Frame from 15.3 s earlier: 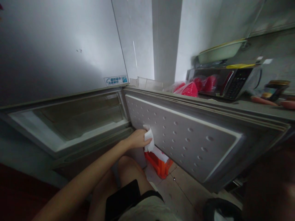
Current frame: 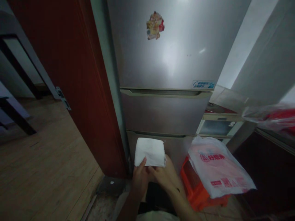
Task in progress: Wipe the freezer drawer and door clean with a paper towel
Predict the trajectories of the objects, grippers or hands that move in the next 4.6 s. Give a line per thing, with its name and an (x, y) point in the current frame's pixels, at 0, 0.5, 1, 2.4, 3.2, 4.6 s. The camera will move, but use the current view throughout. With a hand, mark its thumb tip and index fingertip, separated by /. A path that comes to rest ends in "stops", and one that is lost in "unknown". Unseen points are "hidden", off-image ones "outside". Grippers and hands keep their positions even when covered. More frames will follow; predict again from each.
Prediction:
white paper towel: (150, 152) hidden hidden (129, 118) (130, 126) (130, 105)

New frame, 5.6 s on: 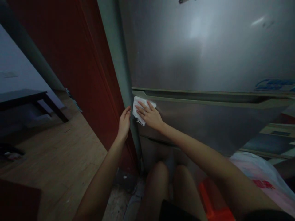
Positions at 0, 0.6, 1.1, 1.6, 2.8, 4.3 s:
white paper towel: (143, 109) (144, 125) (148, 115) (147, 128) (153, 109) (156, 134)
left hand: (129, 111)/(131, 106) (134, 114)/(135, 108) (133, 114)/(133, 109) (137, 116)/(135, 110) (138, 117)/(136, 111) (140, 118)/(136, 111)
right hand: (140, 115)/(135, 112) (145, 130)/(143, 128) (147, 120)/(142, 117) (148, 133)/(146, 130) (153, 115)/(148, 111) (157, 138)/(154, 135)

